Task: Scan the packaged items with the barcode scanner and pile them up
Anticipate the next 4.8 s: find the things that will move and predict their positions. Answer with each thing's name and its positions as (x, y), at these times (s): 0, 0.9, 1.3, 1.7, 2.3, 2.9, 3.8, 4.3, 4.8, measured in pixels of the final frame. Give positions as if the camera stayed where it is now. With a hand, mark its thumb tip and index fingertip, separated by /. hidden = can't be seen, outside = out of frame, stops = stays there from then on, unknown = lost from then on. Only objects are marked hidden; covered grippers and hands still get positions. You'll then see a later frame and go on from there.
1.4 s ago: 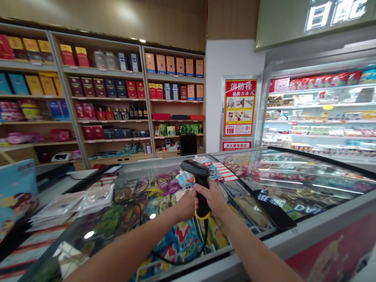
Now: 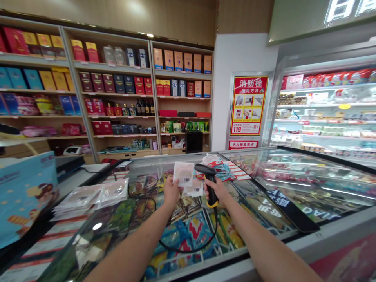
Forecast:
black and yellow barcode scanner: (210, 183) (204, 190) (204, 191) (194, 189) (116, 200) (123, 199) (210, 179) (209, 181) (206, 187)
flat white packet: (183, 174) (177, 173) (178, 173) (170, 172) (88, 189) (79, 197) (82, 195) stops
flat white packet: (196, 187) (196, 187) (196, 187) (196, 187) (196, 187) (196, 187) (193, 185) (180, 171) hidden
left hand: (177, 179)/(177, 181) (173, 179)/(173, 180) (174, 179)/(173, 180) (163, 176)/(160, 175) (76, 195)/(78, 196) (74, 192)/(70, 189) (194, 192)/(186, 186) (176, 175)/(173, 178) unknown
right hand: (203, 180)/(207, 183) (197, 192)/(200, 191) (197, 192)/(201, 190) (186, 188)/(191, 190) (101, 197)/(112, 200) (107, 197)/(120, 198) (203, 176)/(207, 179) (201, 179)/(205, 181) (198, 188)/(202, 188)

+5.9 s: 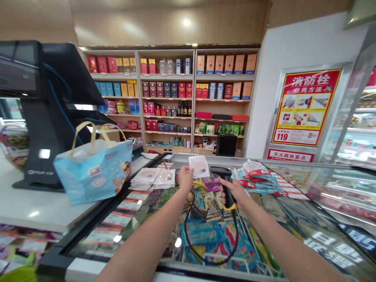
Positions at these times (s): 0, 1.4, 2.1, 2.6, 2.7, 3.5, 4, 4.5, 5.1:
black and yellow barcode scanner: (226, 185) (220, 185) (254, 186) (253, 187) (253, 187) (251, 192) (251, 192) (233, 187) (167, 184)
flat white packet: (243, 192) (243, 192) (242, 189) (236, 186) (235, 185) (224, 170) (224, 170) (199, 167) (144, 172)
right hand: (218, 180)/(221, 187) (212, 182)/(217, 187) (246, 182)/(249, 186) (245, 183)/(249, 187) (245, 183)/(248, 187) (243, 190)/(246, 192) (243, 191)/(246, 192) (225, 183)/(229, 189) (159, 181)/(165, 184)

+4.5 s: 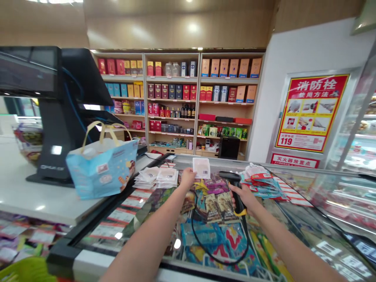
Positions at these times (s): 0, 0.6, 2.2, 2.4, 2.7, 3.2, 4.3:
black and yellow barcode scanner: (234, 189) (170, 183) (268, 179) (268, 179) (267, 179) (253, 192) (253, 195)
flat white packet: (201, 168) (151, 171) stops
red and white spouted pouch: hidden hidden hidden (246, 170) (240, 178) (220, 171) (223, 170)
left hand: (197, 173)/(196, 172) (143, 170)/(144, 170) unknown
right hand: (227, 184)/(231, 191) (163, 180)/(168, 183) (261, 177)/(263, 178) (259, 177)/(262, 178) (258, 178)/(262, 180) (246, 190)/(249, 192) (246, 192)/(249, 196)

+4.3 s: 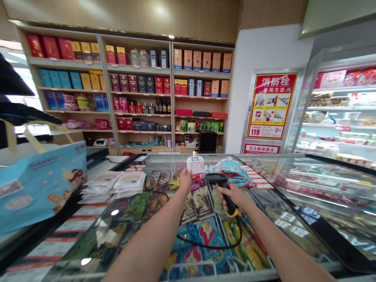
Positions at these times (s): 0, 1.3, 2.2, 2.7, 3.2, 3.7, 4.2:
black and yellow barcode scanner: (223, 190) (125, 218) (203, 187) (243, 171) (242, 172) (227, 186) (228, 186)
red and white spouted pouch: (196, 168) hidden (62, 234) stops
blue and white spouted pouch: hidden hidden (231, 168) (226, 168) (222, 168) (198, 162) (199, 163)
right hand: (216, 188)/(220, 191) (111, 227)/(124, 220) (195, 183)/(198, 185) (236, 166)/(238, 169) (235, 169)/(236, 170) (221, 185)/(223, 186) (220, 184)/(225, 191)

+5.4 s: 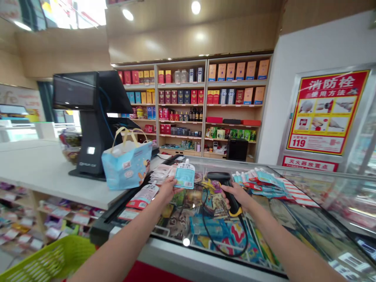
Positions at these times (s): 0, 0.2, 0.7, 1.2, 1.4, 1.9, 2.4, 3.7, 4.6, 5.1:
black and yellow barcode scanner: (226, 189) (213, 191) (201, 194) (197, 194) (212, 191) (268, 178) (274, 179) (253, 193) (189, 194) (180, 202)
blue and white spouted pouch: (184, 176) (156, 184) (144, 194) (151, 191) (139, 194) stops
blue and white spouted pouch: hidden hidden hidden hidden hidden (254, 172) (256, 173) (228, 170) (165, 186) (163, 199)
left hand: (178, 181)/(179, 177) (150, 189)/(151, 184) (139, 195)/(140, 192) (152, 187)/(154, 183) (180, 186)/(182, 182) (251, 173)/(249, 174) (254, 165)/(251, 167) (222, 172)/(222, 169) (157, 185)/(159, 180) (153, 201)/(160, 190)
right hand: (219, 186)/(224, 192) (206, 188)/(210, 192) (192, 191)/(196, 192) (189, 193)/(192, 192) (206, 188)/(209, 190) (261, 174)/(263, 178) (266, 174)/(267, 177) (246, 190)/(251, 196) (180, 193)/(187, 195) (171, 201)/(178, 201)

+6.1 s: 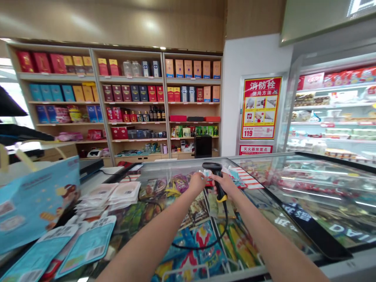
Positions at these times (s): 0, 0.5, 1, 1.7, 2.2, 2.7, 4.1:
black and yellow barcode scanner: (217, 179) (224, 178) (212, 191) (213, 192) (192, 196) (124, 229) (209, 187)
red and white spouted pouch: (207, 178) (213, 174) (187, 172) (187, 173) (165, 181) hidden (57, 252)
left hand: (207, 179)/(204, 180) (208, 172)/(207, 172) (180, 177)/(180, 174) (182, 177)/(181, 174) (161, 185)/(161, 180) unknown
right hand: (209, 176)/(214, 179) (216, 175)/(221, 178) (204, 191)/(209, 192) (205, 193)/(211, 195) (183, 196)/(190, 199) (110, 232)/(120, 228) (200, 184)/(205, 188)

